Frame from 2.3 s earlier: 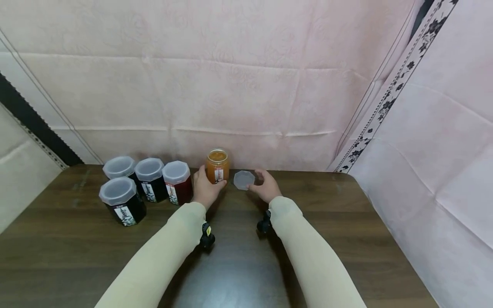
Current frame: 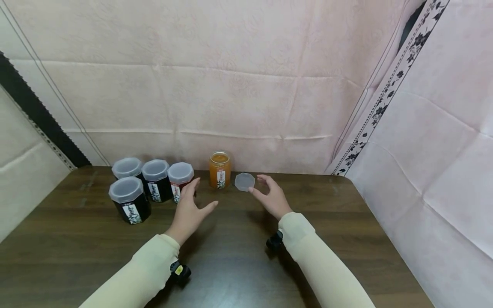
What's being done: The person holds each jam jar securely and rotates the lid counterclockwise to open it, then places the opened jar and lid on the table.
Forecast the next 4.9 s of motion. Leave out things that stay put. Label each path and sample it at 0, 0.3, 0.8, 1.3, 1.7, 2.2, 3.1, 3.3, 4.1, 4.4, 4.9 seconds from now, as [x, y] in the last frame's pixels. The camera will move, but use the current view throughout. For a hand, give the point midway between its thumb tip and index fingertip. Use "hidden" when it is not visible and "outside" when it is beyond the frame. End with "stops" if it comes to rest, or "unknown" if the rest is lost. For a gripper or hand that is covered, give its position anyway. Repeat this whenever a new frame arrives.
left hand: [206, 190] [204, 192] [194, 192] [177, 191] [158, 189] [142, 193] [125, 196] [122, 197] [119, 200] stops
right hand: [251, 182] [250, 182] [245, 184] [242, 186] [239, 188] [232, 189] [219, 190] [216, 190] [205, 191] [201, 193] [193, 195]

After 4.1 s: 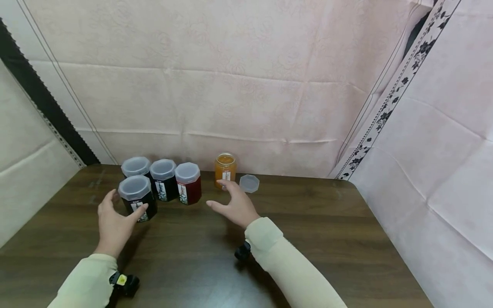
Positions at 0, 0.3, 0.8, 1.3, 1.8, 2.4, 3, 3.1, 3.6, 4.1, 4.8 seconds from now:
dark jam jar with white label: [140, 204] [140, 204] [140, 204] [140, 204] [140, 204] [139, 204] [139, 204] [139, 204] [138, 204] [143, 207] [158, 210]
translucent plastic jar lid: [135, 187] [135, 187] [135, 187] [135, 187] [135, 187] [135, 187] [134, 187] [135, 187] [135, 186] [140, 188] [156, 189]
left hand: [128, 198] [129, 198] [129, 199] [131, 200] [133, 198] [134, 199] [134, 199] [135, 199] [133, 197] [138, 198] [154, 200]
right hand: [211, 191] [207, 193] [199, 194] [193, 196] [190, 196] [187, 196] [184, 195] [185, 195] [186, 196] [188, 197] [193, 198]

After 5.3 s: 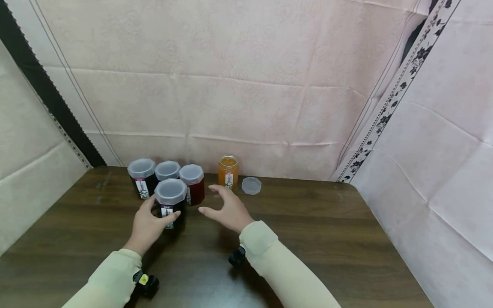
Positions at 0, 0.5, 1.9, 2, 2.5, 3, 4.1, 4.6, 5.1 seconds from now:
dark jam jar with white label: [173, 210] [184, 213] [208, 218] [209, 218] [212, 218] [215, 219] [217, 224] stops
translucent plastic jar lid: [170, 191] [186, 194] [214, 200] [215, 200] [218, 201] [221, 201] [221, 203] [224, 203] [230, 196]
left hand: [169, 202] [182, 205] [209, 212] [211, 212] [214, 212] [216, 213] [220, 217] stops
right hand: [203, 197] [207, 198] [208, 199] [208, 200] [210, 200] [212, 200] [210, 206] [212, 205] [220, 196]

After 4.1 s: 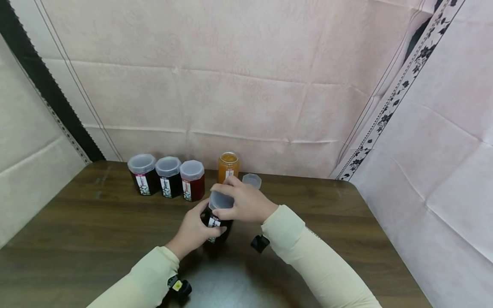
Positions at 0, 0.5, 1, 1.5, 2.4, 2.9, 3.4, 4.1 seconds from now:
dark jam jar with white label: [217, 221] [219, 220] [219, 221] [218, 216] [224, 214] [224, 211] [223, 208] [223, 204]
translucent plastic jar lid: [222, 200] [225, 200] [231, 193] [238, 185] [246, 184] [249, 185] [250, 187] [253, 187]
left hand: [221, 213] [221, 214] [219, 216] [218, 213] [223, 210] [223, 207] [221, 203] [221, 199]
right hand: [211, 202] [213, 202] [221, 193] [229, 184] [237, 182] [243, 180] [245, 183] [249, 183]

